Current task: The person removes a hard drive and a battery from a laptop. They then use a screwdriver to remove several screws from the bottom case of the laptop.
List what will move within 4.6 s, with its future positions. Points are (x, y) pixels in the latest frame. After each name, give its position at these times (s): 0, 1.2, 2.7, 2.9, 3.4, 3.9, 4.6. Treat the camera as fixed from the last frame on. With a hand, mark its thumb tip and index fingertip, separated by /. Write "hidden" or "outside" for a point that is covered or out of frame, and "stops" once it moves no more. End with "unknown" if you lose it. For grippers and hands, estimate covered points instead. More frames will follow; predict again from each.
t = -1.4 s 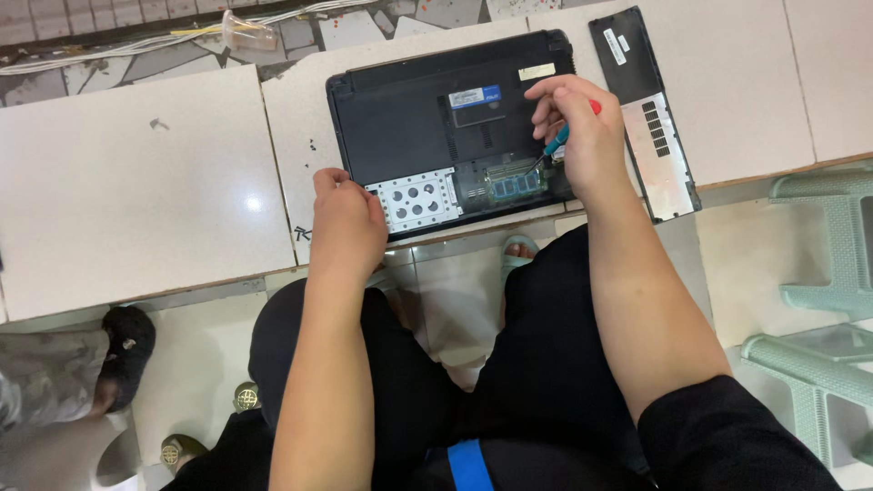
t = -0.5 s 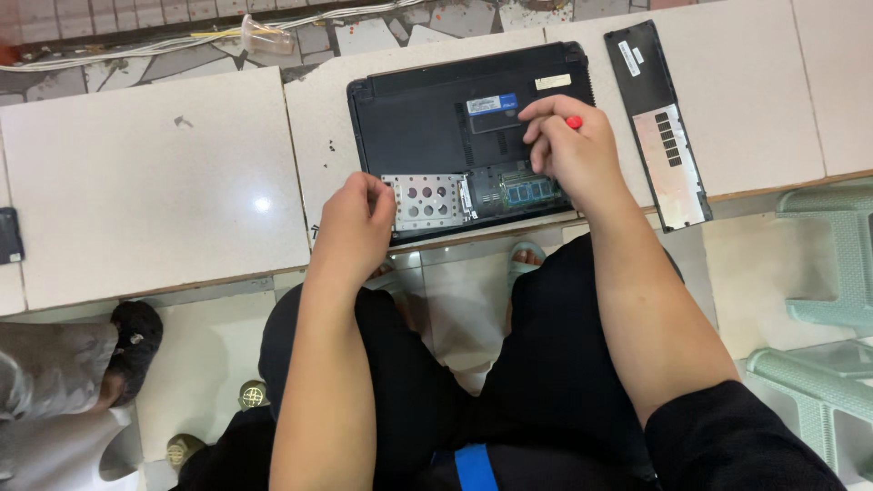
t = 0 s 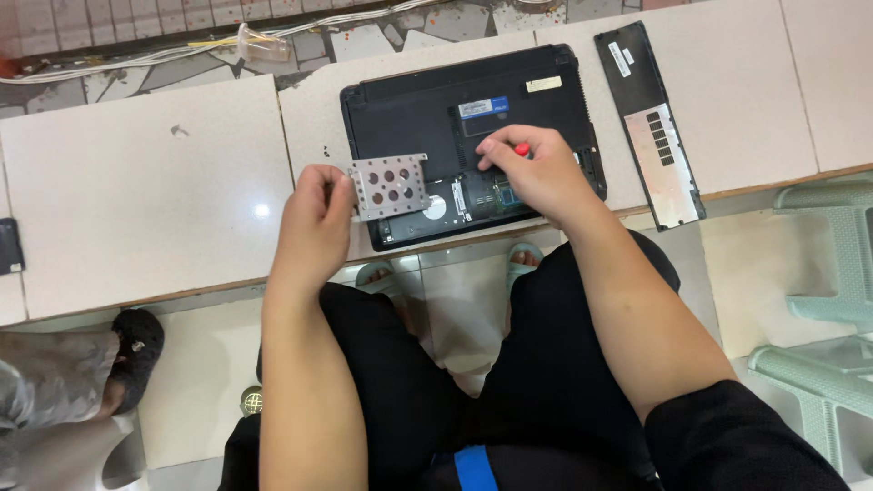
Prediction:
hard drive in metal caddy: (389, 187) (424, 160) (267, 210) (268, 209) (256, 218) stops
teal screwdriver with red cap: (521, 151) (508, 166) (347, 170) (536, 153) (690, 156) (637, 168) (630, 174)
left hand: (340, 181)/(349, 188) (380, 177)/(371, 164) (243, 226)/(219, 228) (244, 227)/(220, 229) (329, 169)/(307, 148) (384, 185)/(344, 160) (387, 185)/(352, 162)
right hand: (489, 150)/(473, 159) (454, 150)/(451, 144) (310, 173)/(308, 167) (523, 93)/(488, 75) (763, 114)/(675, 142) (619, 162)/(609, 168) (610, 172)/(603, 166)

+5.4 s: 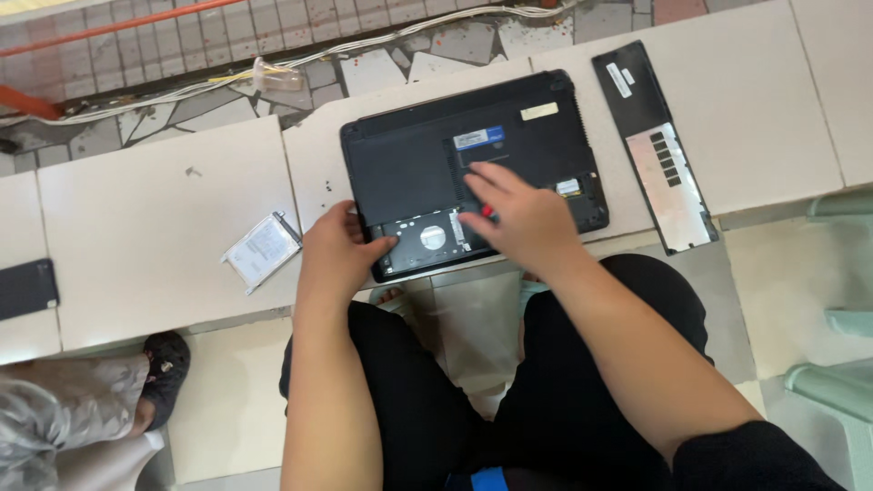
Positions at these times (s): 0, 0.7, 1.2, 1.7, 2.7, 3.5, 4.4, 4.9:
black laptop: (472, 175) (470, 173) (462, 178) (470, 178) (483, 174) (488, 169) (472, 165) (487, 163)
long black laptop battery: (454, 109) (466, 99) (443, 109) (455, 111) (434, 123) (417, 148) (445, 212) (456, 219)
teal screwdriver with red cap: (490, 214) (405, 110) (495, 117) (611, 169) (606, 154) (572, 167) (567, 149) (587, 182)
left hand: (400, 249)/(359, 208) (392, 239)/(363, 219) (388, 237)/(356, 206) (388, 239)/(361, 202) (371, 231)/(365, 181) (434, 288)/(385, 210) (430, 244)/(417, 217) (385, 211)/(350, 155)
right hand: (467, 220)/(465, 181) (374, 125)/(384, 104) (472, 125)/(484, 109) (565, 193)/(594, 159) (566, 186)/(611, 152) (513, 185)/(562, 147) (524, 156)/(567, 152) (543, 217)/(605, 141)

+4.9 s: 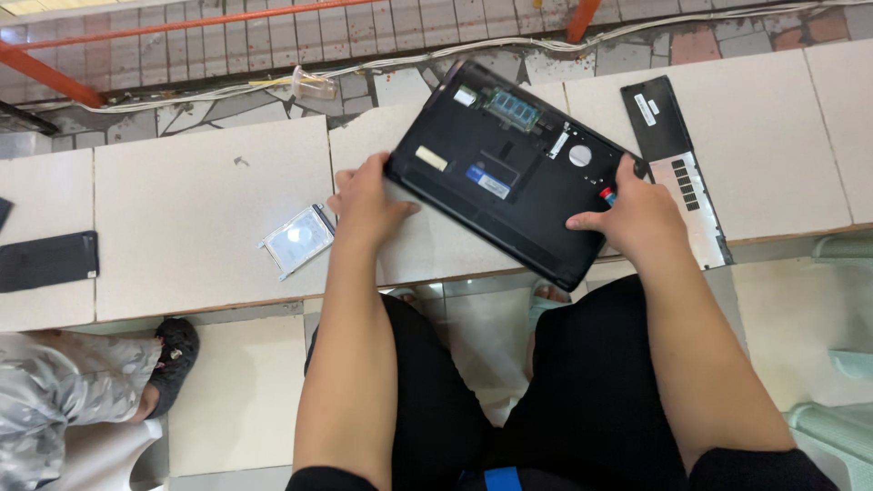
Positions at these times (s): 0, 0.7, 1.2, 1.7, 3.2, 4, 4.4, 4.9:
black laptop: (516, 173) (507, 183) (497, 174) (497, 177) (505, 178) (505, 206) stops
long black laptop battery: (480, 225) (507, 248) (496, 240) (504, 243) (506, 242) (512, 273) stops
teal screwdriver with red cap: (610, 198) (627, 172) (591, 186) hidden (626, 178) (630, 201) (626, 205) (616, 205)
left hand: (415, 212)/(387, 157) (393, 257)/(389, 245) (395, 260)/(388, 223) (409, 269)/(399, 185) (496, 228)/(529, 271) (487, 253)/(507, 283) (518, 262)/(512, 271) (518, 260)/(516, 272)
right hand: (566, 227)/(628, 161) (581, 195)/(620, 133) (550, 188)/(568, 162) (466, 261)/(448, 234) (587, 173)/(621, 176) (600, 222)/(618, 202) (593, 220)/(613, 200) (574, 225)/(610, 198)

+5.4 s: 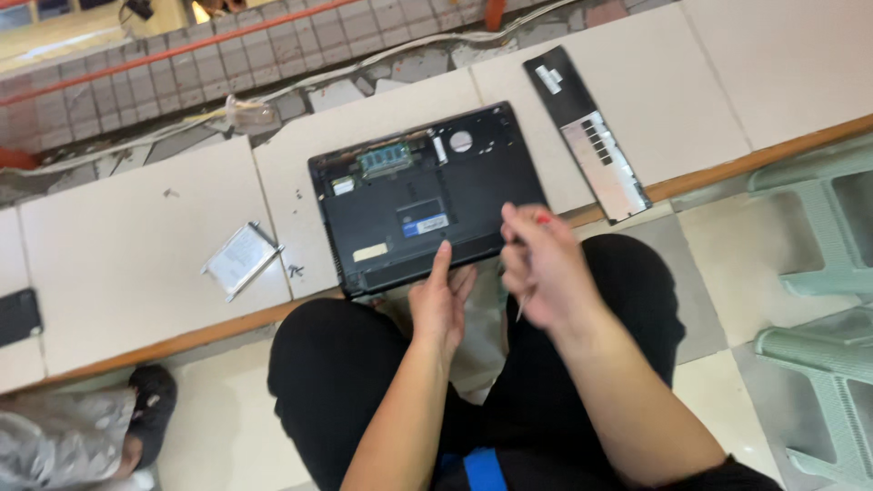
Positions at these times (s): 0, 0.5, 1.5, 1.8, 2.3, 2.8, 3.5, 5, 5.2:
teal screwdriver with red cap: (536, 232) (532, 250) (567, 206) (559, 204) (546, 208) (534, 212) (526, 282) stops
left hand: (449, 239)/(451, 252) (435, 246)/(434, 255) (432, 245)/(430, 259) (431, 246)/(430, 263) (430, 244)/(425, 261) (432, 245)/(431, 260) (431, 249)/(431, 261) (400, 264)/(394, 278) (404, 268)/(396, 277)
right hand: (506, 200)/(510, 225) (518, 216)/(515, 245) (548, 224)/(558, 237) (540, 226)/(554, 233) (540, 215)/(559, 234) (534, 227)/(554, 232) (538, 213)/(520, 247) (510, 227)/(518, 240) (515, 239)/(524, 248)

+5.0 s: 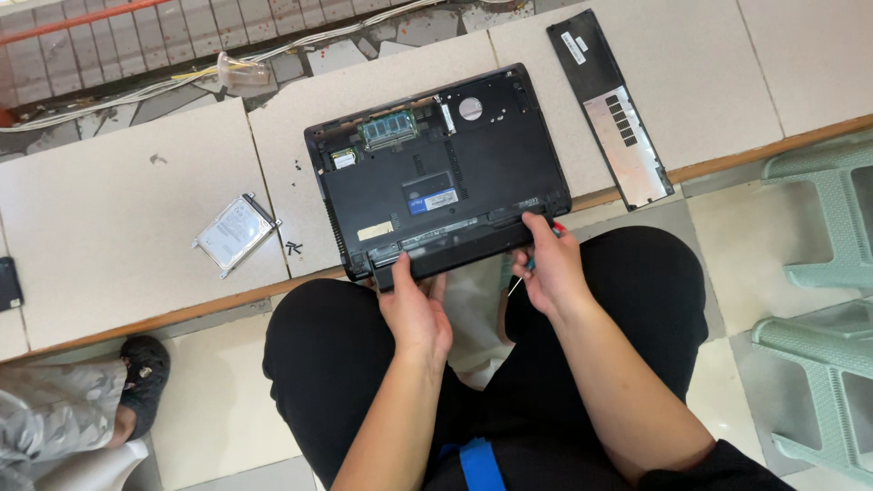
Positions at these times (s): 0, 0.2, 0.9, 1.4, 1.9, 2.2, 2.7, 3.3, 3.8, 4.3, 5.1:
long black laptop battery: (461, 252) (463, 255) (471, 262) (462, 268) (437, 262) (402, 246) (240, 239) (175, 215) (182, 219) stops
teal screwdriver with red cap: (531, 263) (533, 266) (545, 266) (583, 253) (521, 257) (500, 251) (336, 174) (251, 134) (601, 95) (608, 139) (537, 181)
left hand: (404, 245)/(396, 259) (407, 250)/(398, 258) (402, 272)/(390, 263) (391, 291)/(377, 259) (358, 280)/(350, 256) (313, 264)/(312, 253) (197, 299)/(162, 300) (162, 260)/(120, 272) (253, 234)/(207, 203) (343, 225)/(315, 208) (473, 248)/(481, 211)
right hand: (521, 211)/(529, 224) (525, 223)/(534, 233) (549, 244)/(545, 226) (550, 261)/(539, 222) (513, 229)/(511, 211) (504, 204)/(491, 209) (292, 185)/(309, 162) (229, 149)/(251, 130) (665, 32)/(573, 75) (627, 107)/(608, 129) (513, 183)/(522, 190)

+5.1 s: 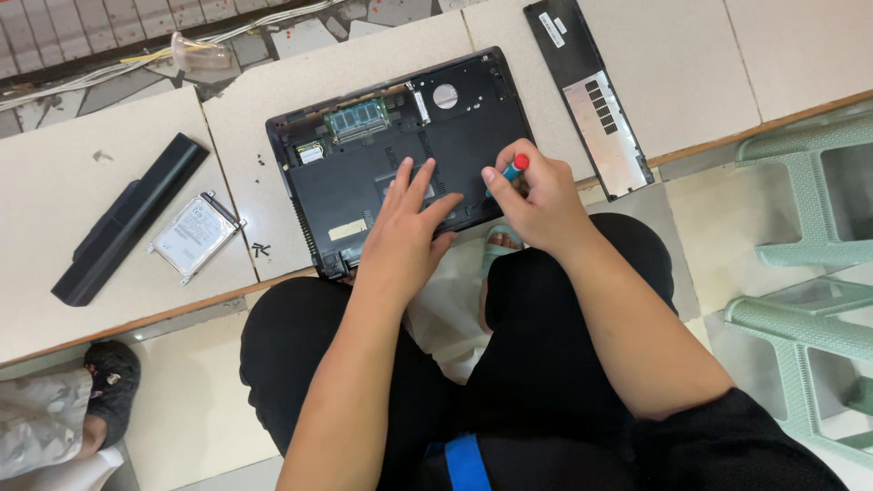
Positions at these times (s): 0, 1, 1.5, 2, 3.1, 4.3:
teal screwdriver with red cap: (513, 169) (500, 178) (494, 186) (488, 195) (489, 193) hidden
left hand: (449, 240)/(457, 201) (446, 242)/(457, 198) (444, 244)/(456, 199) (437, 246)/(456, 199) (484, 202)/(480, 196) (425, 250)/(428, 169)
right hand: (488, 172)/(498, 179) (474, 183)/(481, 178) (476, 183)/(469, 163) (471, 191)/(467, 185) (477, 193)/(467, 181) (491, 196)/(495, 208)

